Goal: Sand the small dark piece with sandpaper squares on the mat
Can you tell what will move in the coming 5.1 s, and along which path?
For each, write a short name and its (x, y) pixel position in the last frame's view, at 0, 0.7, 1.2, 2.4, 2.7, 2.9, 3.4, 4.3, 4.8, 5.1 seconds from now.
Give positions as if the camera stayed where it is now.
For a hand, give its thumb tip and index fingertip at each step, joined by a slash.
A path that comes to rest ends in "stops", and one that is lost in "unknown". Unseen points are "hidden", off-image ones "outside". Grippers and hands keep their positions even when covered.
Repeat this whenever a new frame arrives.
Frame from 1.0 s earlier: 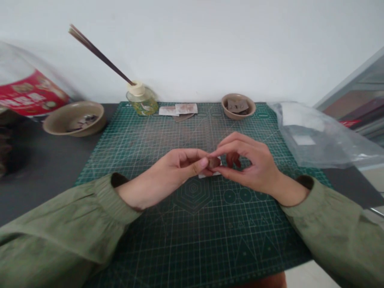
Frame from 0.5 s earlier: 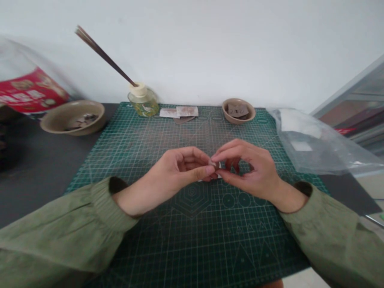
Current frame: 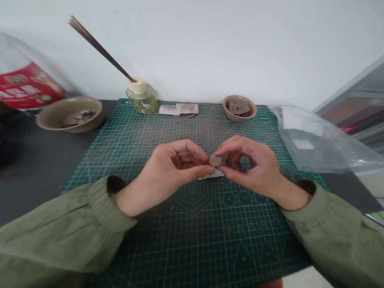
left hand: (217, 172)/(208, 163) (215, 169)/(210, 157) (212, 171)/(212, 158) (211, 180)/(211, 165) (211, 179)/(211, 164) (210, 180)/(211, 164) (212, 170)/(211, 164) (213, 171)/(215, 164) stops
right hand: (216, 169)/(217, 159) (215, 168)/(210, 160) (214, 168)/(205, 160) (213, 175)/(214, 165) (214, 173)/(212, 166) (214, 172)/(212, 165) (216, 174)/(216, 160) (216, 176)/(218, 160) (216, 169)/(208, 160) (217, 168)/(207, 162)

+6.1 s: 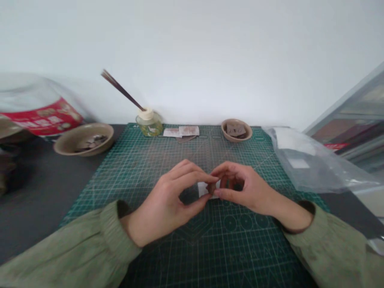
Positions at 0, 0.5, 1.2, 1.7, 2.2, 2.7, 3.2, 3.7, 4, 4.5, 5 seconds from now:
left hand: (208, 192)/(220, 183) (207, 190)/(216, 189) (209, 192)/(215, 187) (206, 189)/(211, 184) (212, 194)/(209, 185) (211, 196)/(212, 186) (211, 194)/(210, 185) (209, 193)/(209, 184) (210, 193)/(208, 181) stops
right hand: (212, 197)/(210, 179) (213, 205)/(214, 178) (216, 196)/(216, 174) (222, 181)/(221, 174) (213, 194)/(215, 179) (216, 190)/(214, 186) (214, 190)/(213, 184) stops

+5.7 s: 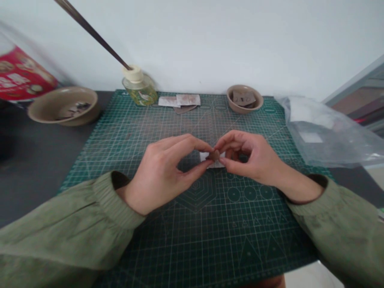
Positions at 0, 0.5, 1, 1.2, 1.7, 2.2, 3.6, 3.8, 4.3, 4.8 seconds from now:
small brown rounded piece: (215, 155) (214, 156) (215, 164) (217, 154) (217, 155) (216, 156) (212, 158) (214, 162) stops
left hand: (213, 162)/(212, 155) (209, 162)/(214, 154) (211, 166)/(223, 161) (210, 166)/(216, 155) (211, 167)/(213, 159) (212, 168)/(213, 158) (204, 165)/(210, 159) (205, 165)/(210, 158) (204, 165)/(207, 165) (203, 166)/(207, 166)
right hand: (217, 163)/(216, 151) (214, 163)/(215, 155) (212, 170)/(215, 159) (214, 161)/(215, 153) (217, 162)/(216, 154) (216, 160)/(217, 154) (213, 162)/(213, 157) (215, 164)/(214, 159) (214, 165)/(214, 160) (212, 165)/(212, 160)

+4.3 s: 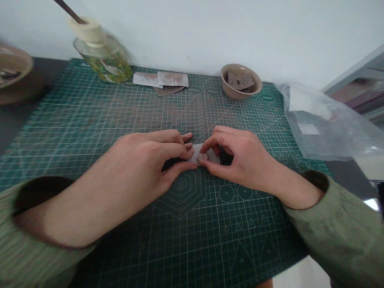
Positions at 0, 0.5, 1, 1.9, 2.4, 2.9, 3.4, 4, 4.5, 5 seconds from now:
small brown rounded piece: (203, 157) (201, 157) (201, 157) (204, 151) (205, 151) (204, 151) (202, 151) (198, 157) (209, 147) (207, 152)
left hand: (191, 161)/(196, 160) (190, 161)/(195, 161) (189, 160)/(195, 160) (190, 162)/(196, 161) (189, 162)/(195, 162) (189, 162)/(195, 160) (189, 162)/(196, 160) (191, 164)/(196, 160) (203, 161)/(202, 147) (199, 161)/(206, 151)
right hand: (204, 159)/(203, 154) (201, 160)/(201, 154) (202, 160)/(201, 154) (204, 156)/(204, 150) (205, 157)/(205, 151) (204, 156)/(204, 150) (203, 156)/(203, 149) (199, 161)/(199, 154) (211, 167)/(209, 143) (211, 166)/(212, 144)

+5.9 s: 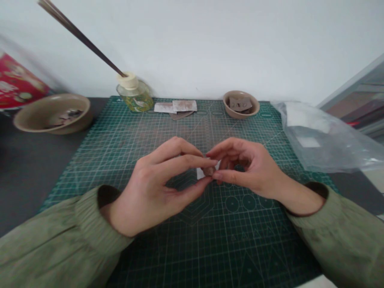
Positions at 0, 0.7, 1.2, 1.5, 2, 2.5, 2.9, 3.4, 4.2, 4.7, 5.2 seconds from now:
small brown rounded piece: (209, 170) (215, 170) (215, 169) (215, 171) (215, 172) (216, 175) (217, 176) (215, 170) (212, 163) (210, 165) (210, 166)
left hand: (208, 175)/(217, 168) (210, 177)/(219, 172) (210, 177)/(213, 165) (211, 182)/(214, 166) (210, 181)/(212, 167) (209, 182)/(213, 172) (212, 182)/(213, 175) (210, 178)/(210, 169) (211, 173)/(210, 161) (210, 178)/(214, 162) (205, 172)/(215, 162)
right hand: (212, 182)/(209, 158) (210, 189)/(215, 157) (213, 181)/(220, 165) (214, 182)/(221, 166) (213, 184)/(221, 167) (215, 183)/(222, 171) (214, 184)/(224, 174) (213, 186)/(222, 169) (213, 171)/(214, 162) (210, 174)/(207, 165) (210, 176)/(212, 167)

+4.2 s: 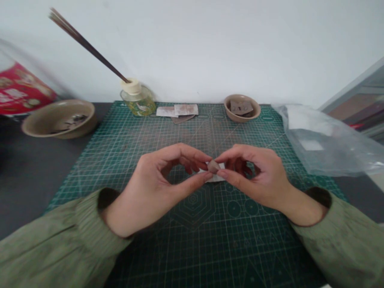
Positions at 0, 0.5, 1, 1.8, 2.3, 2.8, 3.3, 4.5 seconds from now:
small brown rounded piece: (213, 166) (212, 169) (211, 170) (213, 173) (211, 172) (88, 104) hidden hidden
left hand: (212, 177)/(211, 165) (212, 182)/(215, 166) (206, 176)/(217, 166) (210, 179)/(215, 168) (208, 178)/(214, 170) (96, 113)/(93, 105) (65, 121)/(70, 113) (208, 170)/(213, 169)
right hand: (215, 175)/(216, 165) (212, 178)/(208, 168) (211, 179)/(213, 171) (216, 179)/(203, 183) (226, 151)/(214, 163) (227, 150)/(219, 160) (226, 152)/(219, 160) (215, 182)/(209, 166)

